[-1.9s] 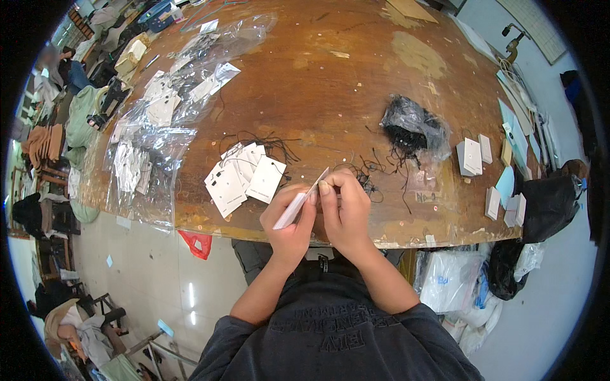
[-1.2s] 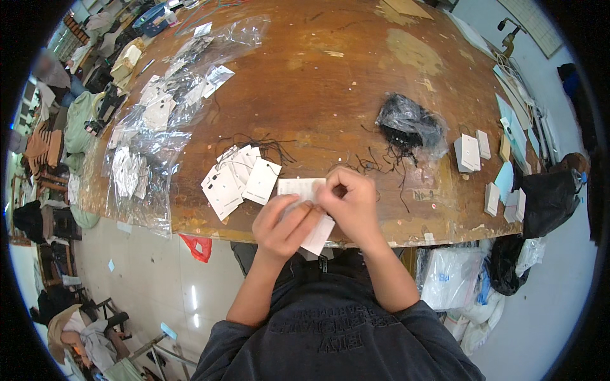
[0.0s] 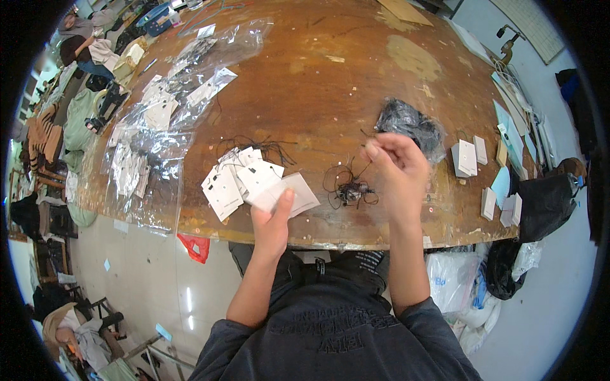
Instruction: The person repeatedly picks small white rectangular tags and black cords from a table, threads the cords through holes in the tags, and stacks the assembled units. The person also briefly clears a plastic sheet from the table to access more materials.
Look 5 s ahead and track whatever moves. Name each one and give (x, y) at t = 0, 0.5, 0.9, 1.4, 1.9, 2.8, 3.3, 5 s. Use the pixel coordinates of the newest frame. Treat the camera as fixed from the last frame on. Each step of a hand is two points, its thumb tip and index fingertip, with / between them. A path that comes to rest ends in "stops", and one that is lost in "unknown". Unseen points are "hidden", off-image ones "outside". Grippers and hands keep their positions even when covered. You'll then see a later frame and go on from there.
stack of white tags: (278, 195) (274, 194) (277, 196) (279, 202) (312, 219) (213, 182) (298, 196) (276, 194)
left hand: (288, 189)/(286, 177) (285, 188)/(278, 176) (293, 189)/(286, 178) (301, 192)/(295, 182) (305, 207)/(315, 194) (235, 174)/(224, 162) (312, 204)/(317, 188) (286, 191)/(286, 182)
right hand: (380, 154)/(389, 142) (396, 158)/(402, 150) (412, 159)/(418, 156) (316, 183)/(321, 176) (317, 179)/(320, 172) (335, 159)/(340, 149) (323, 182)/(318, 172) (307, 185)/(305, 183)

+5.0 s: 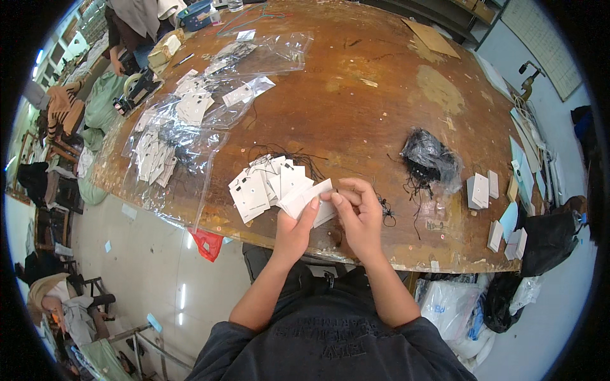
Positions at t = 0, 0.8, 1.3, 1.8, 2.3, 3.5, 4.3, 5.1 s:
stack of white tags: (303, 200) (297, 208) (321, 223) (214, 180) (275, 192) (344, 222) (309, 207) (329, 209)
small tangle of black cords: (385, 210) (385, 210) (385, 210) (371, 198) stops
left hand: (314, 199)/(314, 190) (314, 200)/(310, 191) (317, 211)/(322, 201) (218, 169)/(217, 158) (285, 186)/(277, 177) (355, 229)/(351, 221) (320, 206)/(318, 193) (338, 213)/(336, 201)
right hand: (335, 195)/(333, 193) (322, 192)/(325, 191) (326, 194)/(328, 200) (378, 193)/(383, 192) (397, 162)/(395, 170) (452, 166)/(444, 177) (415, 160)/(409, 160) (455, 150)/(452, 150)

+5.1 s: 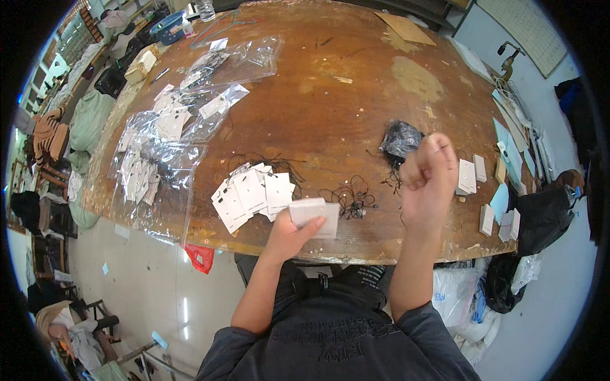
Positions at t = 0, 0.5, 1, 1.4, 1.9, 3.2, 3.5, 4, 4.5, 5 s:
stack of white tags: (313, 215) (285, 210) (279, 213) (211, 197) (289, 209) (277, 211) (280, 208) (277, 217) (289, 225) (249, 197)
small tangle of black cords: (353, 202) (353, 202) (353, 202) (364, 195) (352, 201) (358, 195) stops
left hand: (322, 219)/(319, 207) (310, 206)/(303, 197) (287, 209)/(285, 199) (215, 189)/(210, 182) (304, 208)/(304, 192) (294, 204)/(288, 193) (290, 200)/(286, 190) (294, 204)/(286, 200) (300, 206)/(294, 201) (266, 194)/(258, 189)
right hand: (433, 144)/(429, 144) (317, 198)/(320, 198) (363, 154)/(363, 168) (328, 195)/(328, 192) (359, 173)/(349, 170) (312, 196)/(315, 196) (309, 204)/(308, 202) (304, 198)/(307, 197) (304, 192)/(306, 191) (362, 159)/(364, 166)

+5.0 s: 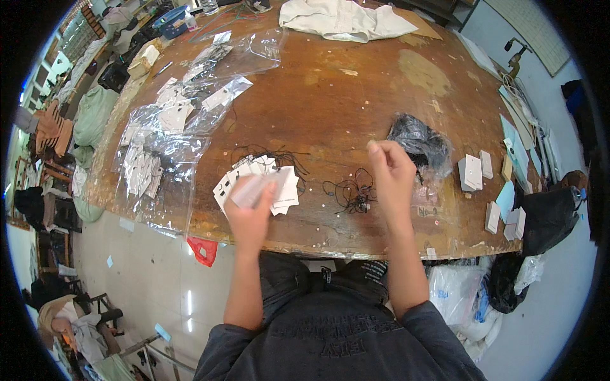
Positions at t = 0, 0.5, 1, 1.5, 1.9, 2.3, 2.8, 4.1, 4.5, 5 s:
stack of white tags: (252, 190) (272, 196) (322, 214) (309, 207) (307, 199) (304, 201) (297, 209) (303, 210) (341, 230) (299, 199)
left hand: (268, 186)/(261, 181) (279, 194)/(279, 193) (336, 212)/(334, 200) (324, 206)/(320, 201) (318, 195)/(311, 186) (314, 196)/(309, 187) (316, 202)/(310, 194) (319, 211)/(319, 203) (353, 234)/(354, 225) (302, 195)/(304, 184)
right hand: (367, 151)/(369, 159) (343, 184)/(339, 174) (356, 197)/(339, 192) (393, 172)/(389, 163) (329, 207)/(330, 190) (343, 191)/(342, 183) (327, 197)/(327, 199) (391, 170)/(382, 167) (353, 201)/(343, 193) (361, 182)/(359, 177)

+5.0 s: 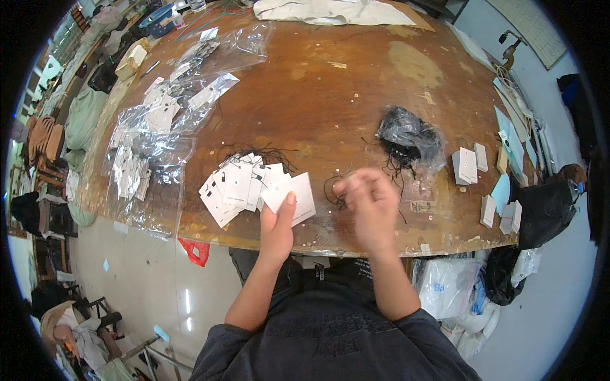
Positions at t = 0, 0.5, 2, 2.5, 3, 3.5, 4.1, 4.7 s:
stack of white tags: (287, 197) (283, 206) (256, 200) (306, 217) (316, 231) (262, 208) (282, 209) (300, 225)
left hand: (290, 193)/(292, 182) (299, 201)/(292, 192) (270, 196)/(272, 191) (317, 221)/(320, 212) (326, 236)/(326, 225) (259, 200)/(262, 187) (296, 205)/(293, 196) (301, 216)/(303, 207)
right hand: (350, 178)/(348, 174) (315, 193)/(317, 194) (371, 169)/(364, 162) (348, 182)/(351, 183) (389, 158)/(384, 164) (319, 217)/(320, 210) (314, 199)/(314, 197) (313, 204)/(314, 204)

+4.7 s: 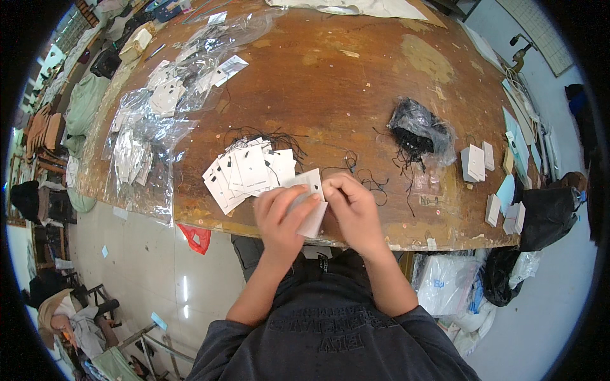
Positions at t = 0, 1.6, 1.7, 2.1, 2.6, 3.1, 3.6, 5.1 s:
stack of white tags: (309, 213) (305, 194) (305, 195) (306, 188) (293, 208) hidden hidden hidden
pile of white tags with black cords: (246, 171) (246, 171) (246, 171) (246, 171) (246, 171) (243, 174) (237, 169) (177, 172)
left hand: (310, 205)/(313, 195) (307, 194)/(297, 178) (308, 195)/(298, 178) (311, 196)/(301, 181) (290, 215)/(289, 218) (234, 173)/(211, 159) (226, 169)/(207, 155) (155, 174)/(161, 152)
right hand: (324, 192)/(325, 192) (420, 162)/(421, 165) (407, 162)/(410, 164) (318, 186)/(321, 184) (317, 162)/(322, 172) (259, 176)/(276, 137) (239, 169)/(245, 161) (186, 160)/(188, 149)

